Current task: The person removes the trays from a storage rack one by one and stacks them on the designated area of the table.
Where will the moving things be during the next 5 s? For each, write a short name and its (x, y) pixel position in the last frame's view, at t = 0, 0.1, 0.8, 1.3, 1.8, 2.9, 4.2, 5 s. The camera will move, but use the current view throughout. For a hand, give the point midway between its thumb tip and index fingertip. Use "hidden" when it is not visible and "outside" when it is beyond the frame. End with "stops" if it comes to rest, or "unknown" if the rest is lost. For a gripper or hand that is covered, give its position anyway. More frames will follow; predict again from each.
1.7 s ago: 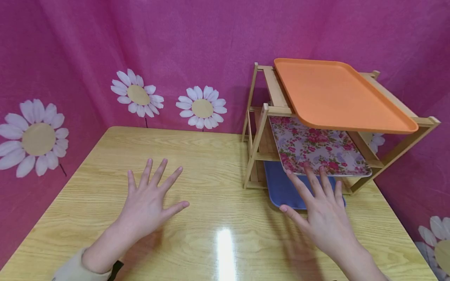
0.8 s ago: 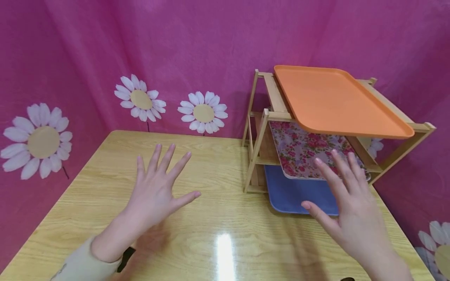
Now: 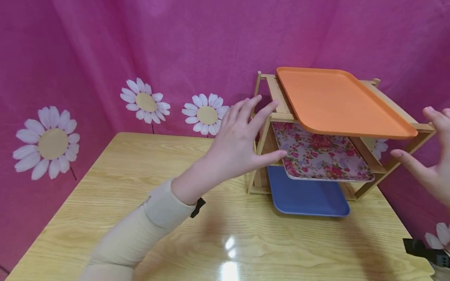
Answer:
orange plastic tray: (337, 99) (337, 99) (339, 100) (326, 103) (311, 104) (290, 100) (268, 99) (239, 94)
left hand: (282, 129) (292, 127) (316, 138) (296, 128) (267, 120) (237, 117) (248, 125) (195, 98)
right hand: (405, 134) (406, 132) (394, 131) (392, 124) (388, 124) (355, 119) stops

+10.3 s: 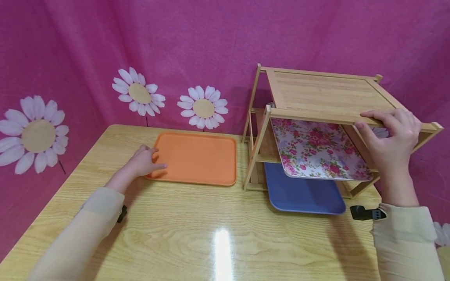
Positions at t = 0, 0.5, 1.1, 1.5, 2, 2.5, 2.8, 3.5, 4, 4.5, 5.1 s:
white floral tray: (317, 146) (317, 146) (317, 146) (317, 146) (317, 146) (317, 146) (317, 146) (317, 148) (314, 152) (313, 157) (311, 160)
left hand: (168, 156) (181, 153) (207, 159) (236, 169) (265, 174) (286, 170) (298, 167) (298, 164) (293, 170) (287, 176) (282, 181)

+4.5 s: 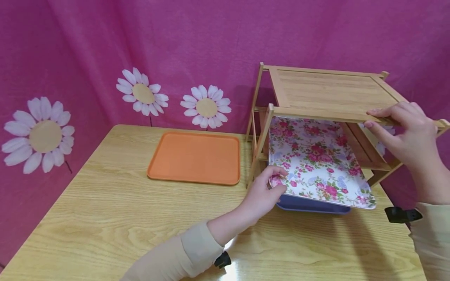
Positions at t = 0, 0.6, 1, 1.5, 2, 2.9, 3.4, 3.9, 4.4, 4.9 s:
white floral tray: (315, 159) (313, 162) (310, 172) (302, 188) (295, 199) (261, 207) (243, 216) (220, 212) (195, 203) (183, 183)
left hand: (288, 178) (283, 183) (274, 191) (260, 200) (242, 184) (221, 168) (211, 175) (191, 173) (168, 167) (155, 154)

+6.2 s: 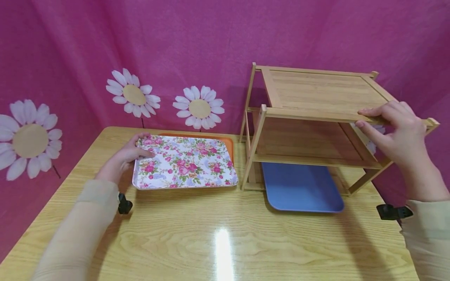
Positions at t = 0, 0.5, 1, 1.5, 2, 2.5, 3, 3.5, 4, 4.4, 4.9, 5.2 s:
left hand: (158, 144) (159, 146) (163, 147) (165, 150) (165, 151) (173, 141) (179, 136) (186, 136) (201, 143) (223, 154) (250, 173) (259, 181)

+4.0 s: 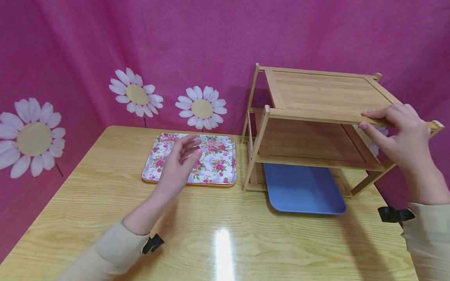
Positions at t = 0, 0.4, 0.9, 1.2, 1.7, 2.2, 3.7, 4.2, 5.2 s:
blue plastic tray: (301, 179) (301, 179) (301, 179) (301, 179) (301, 179) (300, 179) (295, 190) (289, 199) (286, 209)
left hand: (203, 143) (226, 154) (252, 174) (261, 182) (272, 189) (279, 192) (267, 203) (257, 209) (256, 211)

